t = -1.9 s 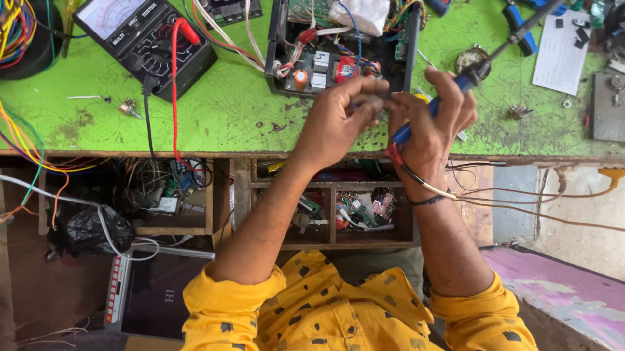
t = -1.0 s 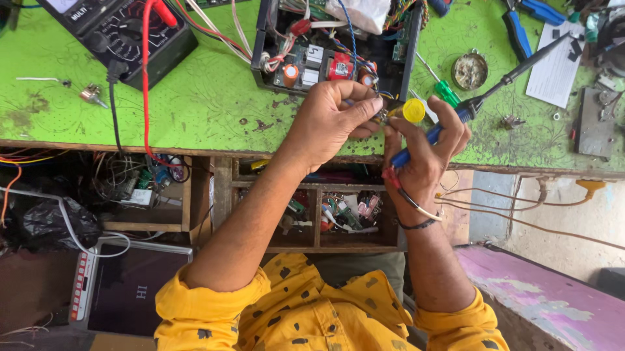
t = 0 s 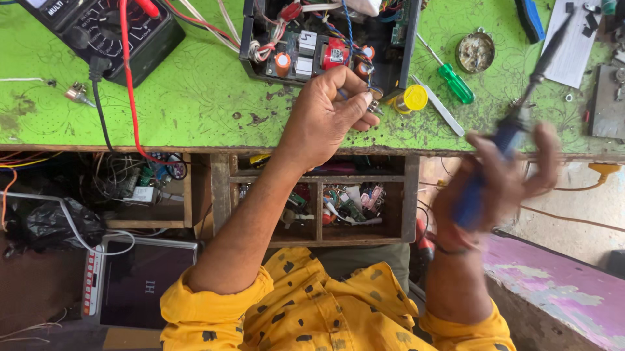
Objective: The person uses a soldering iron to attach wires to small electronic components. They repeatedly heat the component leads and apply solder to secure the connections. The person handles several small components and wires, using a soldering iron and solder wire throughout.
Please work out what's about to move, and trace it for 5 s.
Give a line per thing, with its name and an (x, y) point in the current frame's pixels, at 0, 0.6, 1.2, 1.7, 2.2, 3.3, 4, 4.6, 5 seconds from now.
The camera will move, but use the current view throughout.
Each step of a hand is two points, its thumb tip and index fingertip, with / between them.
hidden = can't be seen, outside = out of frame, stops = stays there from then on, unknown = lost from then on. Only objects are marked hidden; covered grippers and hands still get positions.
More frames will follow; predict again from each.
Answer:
blue-handled soldering iron: (510, 129) (492, 176) (483, 165) (482, 165) (496, 172) hidden (417, 70) (463, 85) (459, 86)
left hand: (368, 95)/(366, 98) (367, 95)/(367, 97) (370, 94)/(369, 97) (369, 94)/(368, 97) (370, 95)/(367, 97) (351, 92)/(346, 82) (345, 88)/(355, 82) (358, 91)/(363, 86) (361, 97)/(366, 90)
right hand: (467, 142)/(475, 139) (535, 202)/(545, 185) (520, 188)/(529, 172) (517, 187)/(520, 170) (542, 204)/(543, 183) (348, 131)/(361, 97) (360, 96)/(368, 83) (381, 115)/(387, 103) (386, 111)/(391, 103)

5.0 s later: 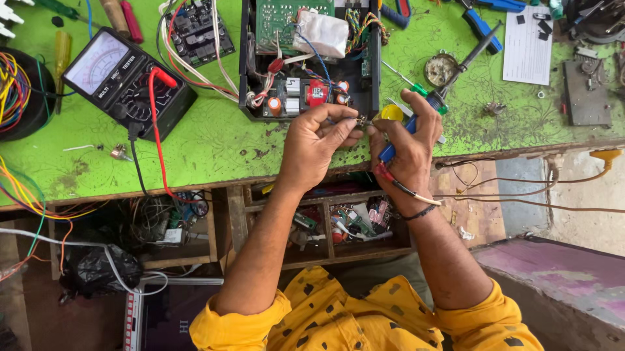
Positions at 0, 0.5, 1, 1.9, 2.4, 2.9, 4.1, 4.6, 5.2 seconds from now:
blue-handled soldering iron: (435, 100) (431, 100) (435, 77) (448, 97) (450, 101) (443, 96) (446, 99) (429, 72) (426, 73)
left hand: (350, 123)/(354, 116) (348, 126)/(348, 120) (350, 111)/(353, 107) (361, 115)/(362, 109) (358, 122)/(358, 116) (357, 117)/(359, 112) (354, 116)/(355, 101) (357, 113)/(356, 106) (351, 102)/(365, 109)
right hand: (375, 131)/(378, 124) (373, 131)/(378, 123) (370, 126)/(374, 110) (386, 133)/(389, 119) (378, 129)/(381, 118) (379, 129)/(380, 116) (381, 126)/(385, 116) (368, 110)/(371, 99) (364, 120)/(363, 106)

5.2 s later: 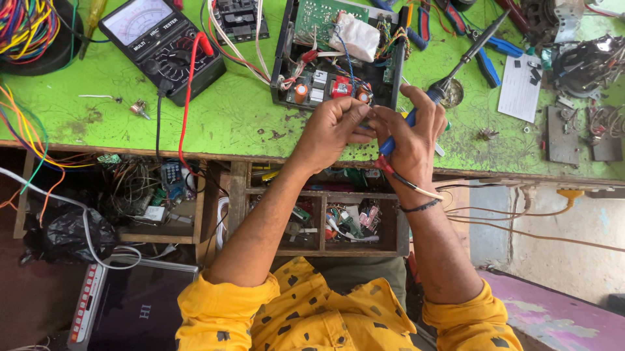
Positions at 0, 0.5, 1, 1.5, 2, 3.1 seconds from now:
blue-handled soldering iron: (436, 92) (438, 86) (433, 89) (443, 118) (437, 116) (512, 139)
right hand: (373, 124)/(376, 111) (380, 118)/(381, 106) (381, 115)/(383, 107) (383, 139)/(389, 126) (382, 135)/(385, 125) (524, 145)/(531, 143)

